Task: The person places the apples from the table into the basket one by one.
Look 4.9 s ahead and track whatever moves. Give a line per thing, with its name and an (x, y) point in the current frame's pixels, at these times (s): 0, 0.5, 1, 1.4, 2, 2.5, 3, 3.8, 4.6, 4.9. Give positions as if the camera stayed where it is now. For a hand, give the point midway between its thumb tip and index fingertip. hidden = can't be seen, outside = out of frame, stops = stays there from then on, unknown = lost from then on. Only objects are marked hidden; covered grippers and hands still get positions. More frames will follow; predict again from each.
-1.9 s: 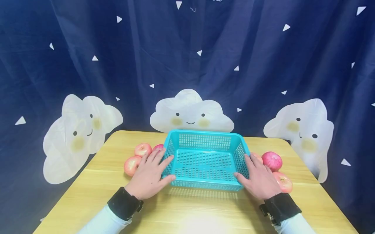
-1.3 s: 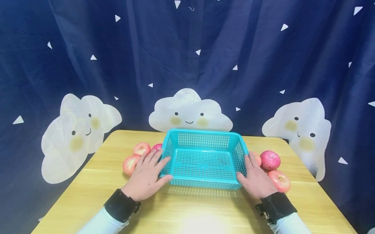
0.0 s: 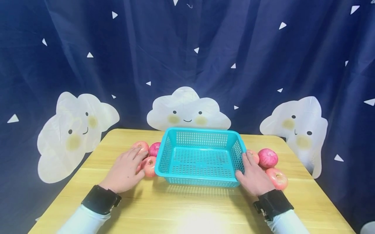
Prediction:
red apple: (130, 164) (130, 164) (130, 164) (130, 165) (128, 165) (129, 166) (135, 156) (157, 144) (181, 143) (190, 143)
left hand: (144, 160) (139, 161) (139, 165) (135, 165) (134, 165) (134, 165) (139, 156) (161, 144) (186, 143) (196, 144)

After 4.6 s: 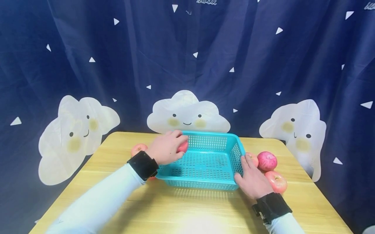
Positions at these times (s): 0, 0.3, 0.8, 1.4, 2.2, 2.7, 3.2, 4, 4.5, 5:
red apple: (180, 146) (189, 146) (199, 147) (207, 147) (219, 147) (223, 146) (225, 147) (226, 151) stops
left hand: (185, 145) (194, 147) (204, 148) (212, 149) (225, 148) (229, 148) (231, 149) (232, 155) stops

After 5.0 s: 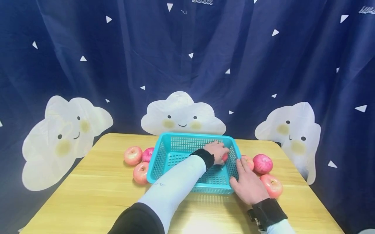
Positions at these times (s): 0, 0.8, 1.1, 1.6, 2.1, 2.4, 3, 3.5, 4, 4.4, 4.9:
left hand: (226, 159) (224, 157) (219, 156) (212, 154) (201, 153) (191, 152) (170, 145) (156, 149) (148, 157) (147, 165) (149, 169)

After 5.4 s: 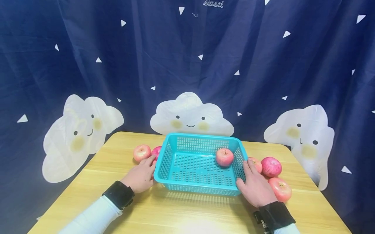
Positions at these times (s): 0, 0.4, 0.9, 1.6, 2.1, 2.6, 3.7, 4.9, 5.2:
red apple: (150, 173) (150, 172) (147, 170) (144, 156) (151, 146) (164, 141) (203, 148) (229, 175) (230, 176)
left hand: (158, 171) (157, 170) (156, 171) (150, 155) (155, 146) (170, 142) (207, 152) (236, 180) (239, 182)

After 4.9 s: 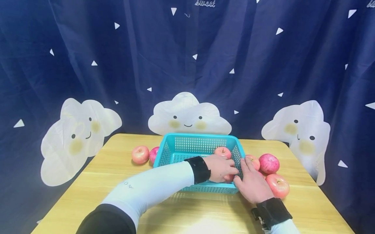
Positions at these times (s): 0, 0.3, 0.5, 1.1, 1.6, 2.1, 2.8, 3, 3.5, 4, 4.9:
left hand: (233, 177) (236, 180) (236, 180) (237, 181) (237, 182) (236, 181) (230, 180) (226, 177) (215, 168) (203, 161) (174, 148)

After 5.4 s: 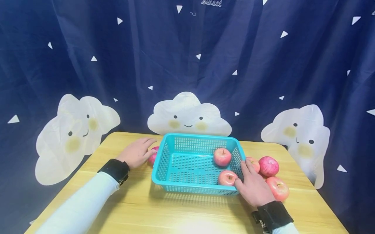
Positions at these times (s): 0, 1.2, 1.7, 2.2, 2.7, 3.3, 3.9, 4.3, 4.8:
red apple: hidden (140, 155) (138, 154) (138, 154) (142, 151) (154, 143) (170, 141) (184, 145) (199, 153)
left hand: (155, 146) (146, 152) (143, 153) (142, 154) (146, 150) (160, 142) (175, 142) (189, 147) (204, 156)

